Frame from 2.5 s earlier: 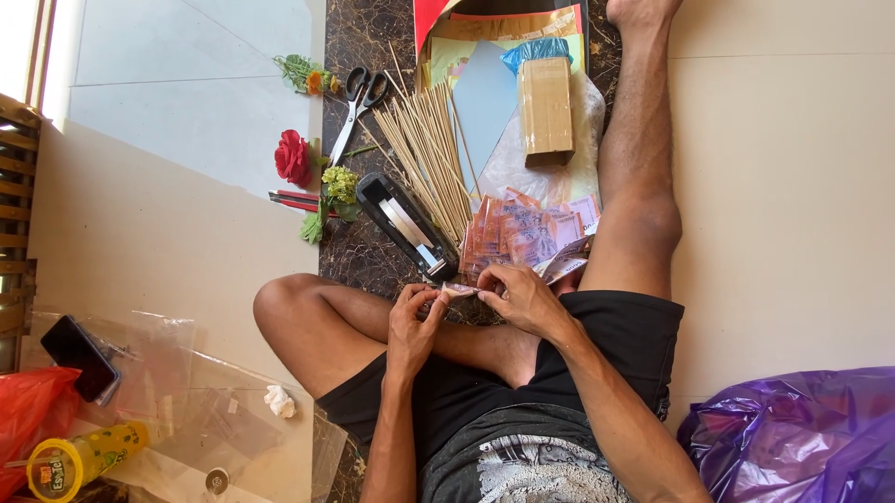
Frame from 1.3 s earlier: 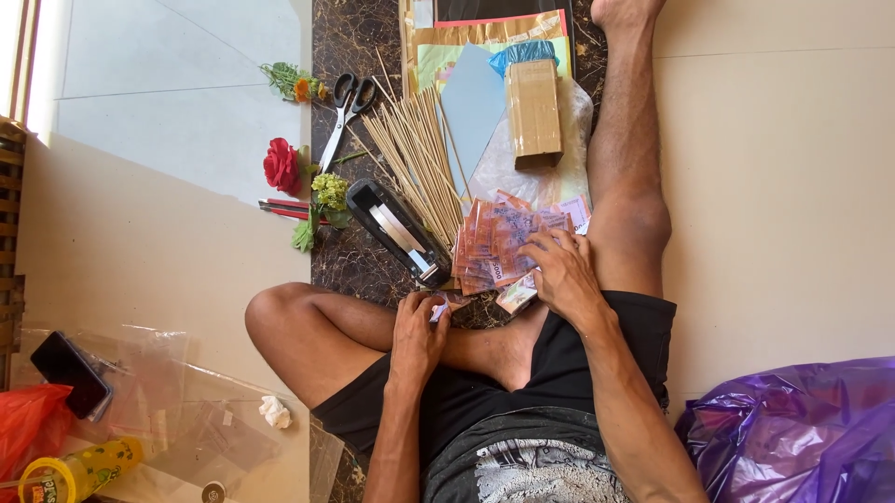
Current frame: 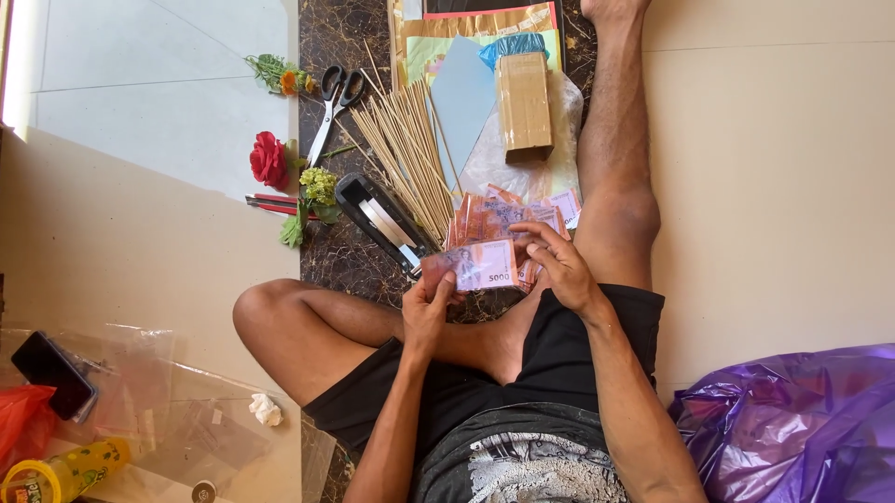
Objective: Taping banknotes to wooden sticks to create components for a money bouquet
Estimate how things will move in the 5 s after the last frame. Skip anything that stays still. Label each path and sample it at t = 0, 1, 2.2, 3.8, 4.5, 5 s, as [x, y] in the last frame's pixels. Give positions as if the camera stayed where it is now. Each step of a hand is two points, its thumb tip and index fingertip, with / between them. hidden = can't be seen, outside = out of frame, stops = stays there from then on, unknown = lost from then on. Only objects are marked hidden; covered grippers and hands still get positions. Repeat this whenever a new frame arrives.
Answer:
5000 banknote in plastic sleeve: [471, 265] [468, 274] [487, 308] [477, 312] [478, 301] [474, 287]
left hand: [451, 276]/[456, 286] [448, 280]/[448, 266] [484, 309]/[482, 285] [469, 294]/[469, 291] [465, 297]/[456, 287] unknown
right hand: [529, 250]/[511, 225] [481, 287]/[486, 291] [478, 296]/[474, 288] [480, 307]/[480, 298] [485, 304]/[489, 302] [484, 291]/[486, 287]

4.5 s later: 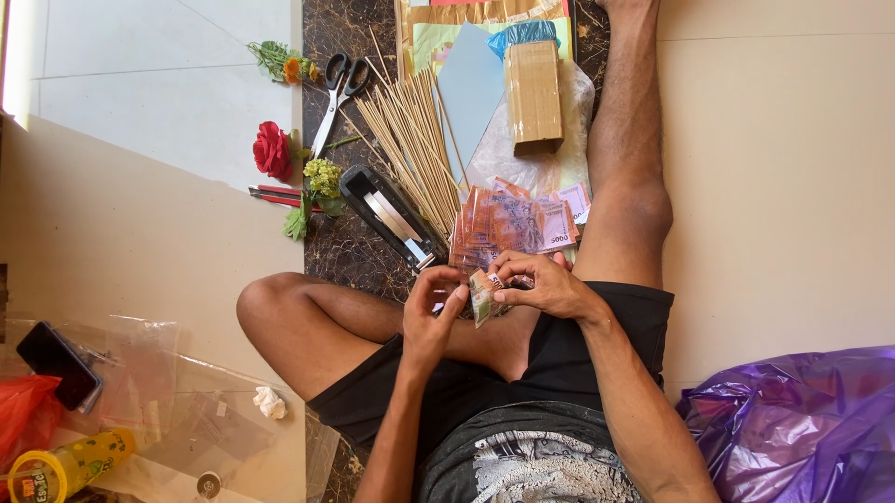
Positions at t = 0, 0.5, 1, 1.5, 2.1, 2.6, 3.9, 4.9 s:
5000 banknote in plastic sleeve: [484, 296] [481, 282] [487, 285] [503, 359] [503, 328] [493, 321] [491, 331] [495, 335]
right hand: [492, 300]/[495, 297] [491, 287]/[493, 282] [497, 290]/[497, 287] [513, 352]/[513, 347] [500, 317]/[503, 318] [498, 314]/[495, 315] [502, 327]/[498, 324] [509, 333]/[505, 328]

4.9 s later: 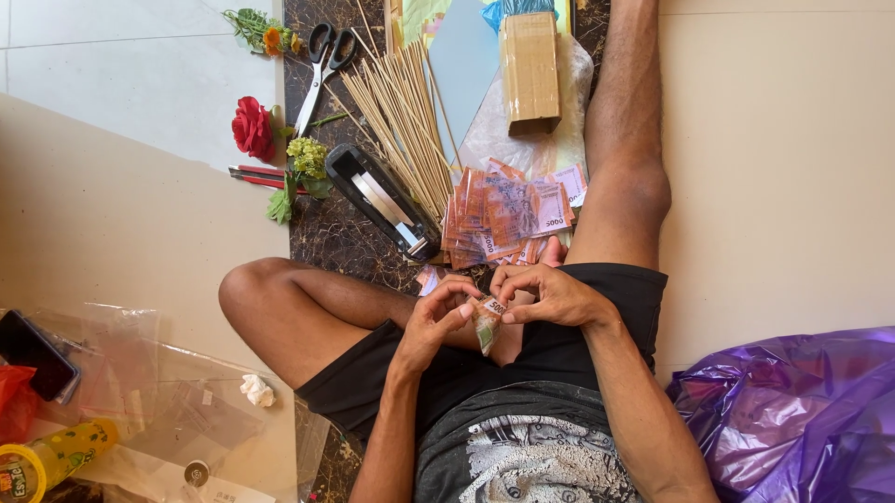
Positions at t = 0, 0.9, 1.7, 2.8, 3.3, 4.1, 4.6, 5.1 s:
5000 banknote in plastic sleeve: [487, 323] [485, 319] [481, 317] [426, 297] stops
left hand: [473, 306]/[478, 294] [489, 324]/[484, 304] [489, 331]/[484, 315] [416, 305]/[408, 302] stops
right hand: [501, 322]/[497, 316] [493, 325]/[492, 320] [492, 326]/[496, 323] [413, 241]/[416, 239] [415, 242]/[419, 243] [428, 253]/[430, 254] stops

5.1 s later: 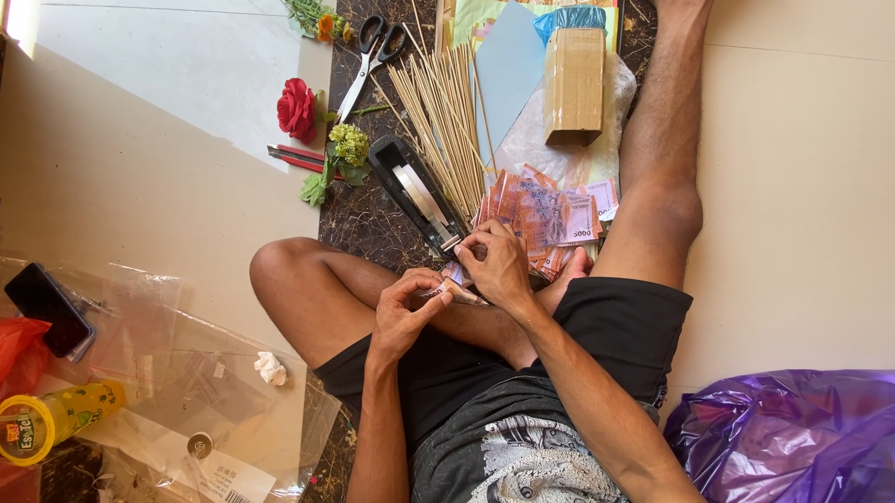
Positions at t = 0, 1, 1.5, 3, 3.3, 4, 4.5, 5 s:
5000 banknote in plastic sleeve: [459, 291] [462, 299] [461, 310] [461, 312] [462, 318] [462, 312] stops
left hand: [451, 296]/[444, 293] [458, 301]/[450, 298] [465, 315]/[460, 307] stops
right hand: [458, 251]/[461, 253] [478, 289]/[484, 292] [468, 319]/[487, 317] [473, 322]/[484, 320] [469, 327]/[478, 328] [469, 321]/[480, 319] [473, 319]/[482, 313] [475, 313]/[477, 302]

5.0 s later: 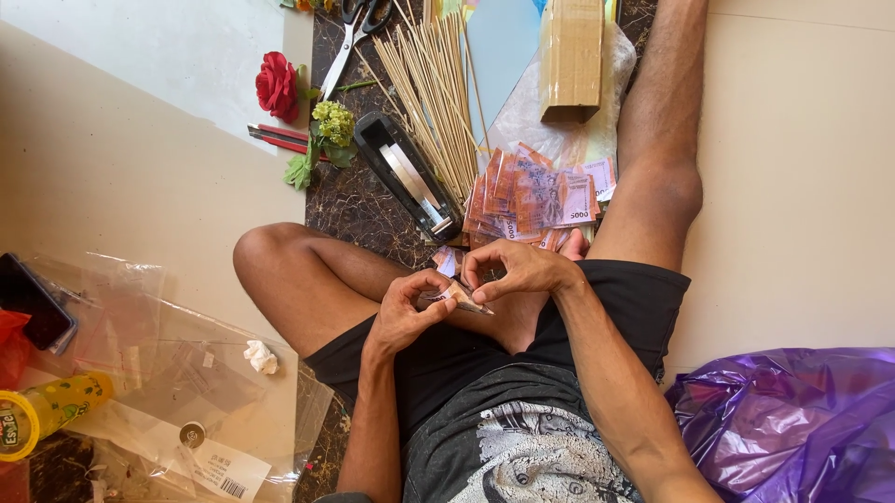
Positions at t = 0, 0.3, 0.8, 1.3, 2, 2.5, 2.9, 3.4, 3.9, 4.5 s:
5000 banknote in plastic sleeve: [461, 296] [452, 274] [454, 266] [456, 266] [465, 269] [463, 271] [462, 272] [460, 273] [460, 273] hidden
5000 banknote in plastic sleeve: hidden hidden [538, 195] [538, 195] [525, 199] [530, 204] [537, 206] [499, 222] [484, 227] [476, 234]
left hand: [456, 303]/[450, 299] [444, 276]/[439, 271] [458, 268]/[441, 251] [463, 264]/[450, 259] [462, 266]/[457, 260] [515, 218]/[511, 202] [498, 209]/[499, 192] [443, 225]/[443, 208] [435, 224]/[432, 208] [440, 226]/[439, 211]
right hand: [468, 300]/[471, 288] [477, 260]/[480, 254] [498, 234]/[500, 232] [511, 216]/[526, 166] [537, 206]/[536, 201] [535, 207]/[528, 197] [555, 199]/[555, 180] [549, 215]/[549, 169] [524, 231]/[514, 217] [501, 237]/[508, 239]

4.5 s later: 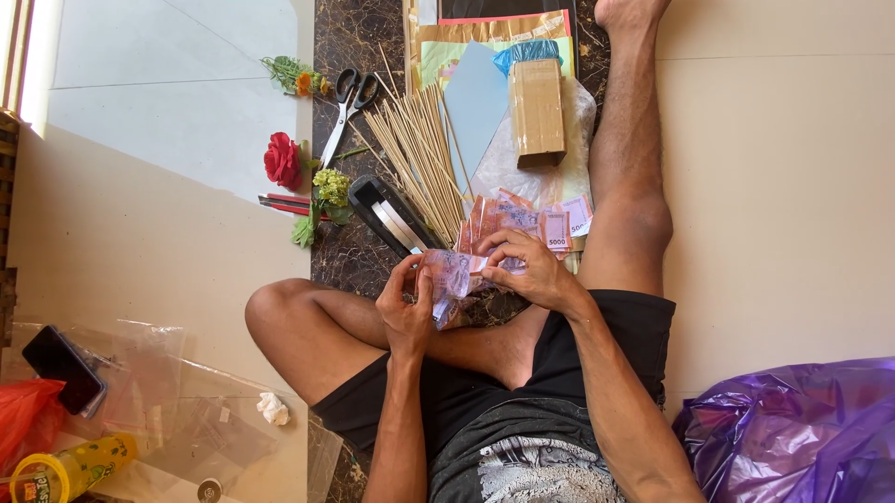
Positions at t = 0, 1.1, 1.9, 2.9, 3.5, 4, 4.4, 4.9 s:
5000 banknote in plastic sleeve: [454, 272] [470, 285] [476, 299] [475, 300] [473, 302] [470, 307] stops
left hand: [426, 268]/[423, 254] [469, 294]/[463, 255] [471, 295]/[465, 291] [470, 291]/[469, 289] [469, 292]/[467, 288] [471, 295]/[468, 291] [473, 302]/[471, 299] [471, 299]/[471, 300]
right hand: [481, 274]/[489, 275] [475, 288]/[467, 272] [474, 279]/[475, 284] [473, 296]/[474, 294] [472, 300]/[474, 297] [474, 308]/[475, 304] [479, 314]/[478, 309] [481, 316]/[482, 312]

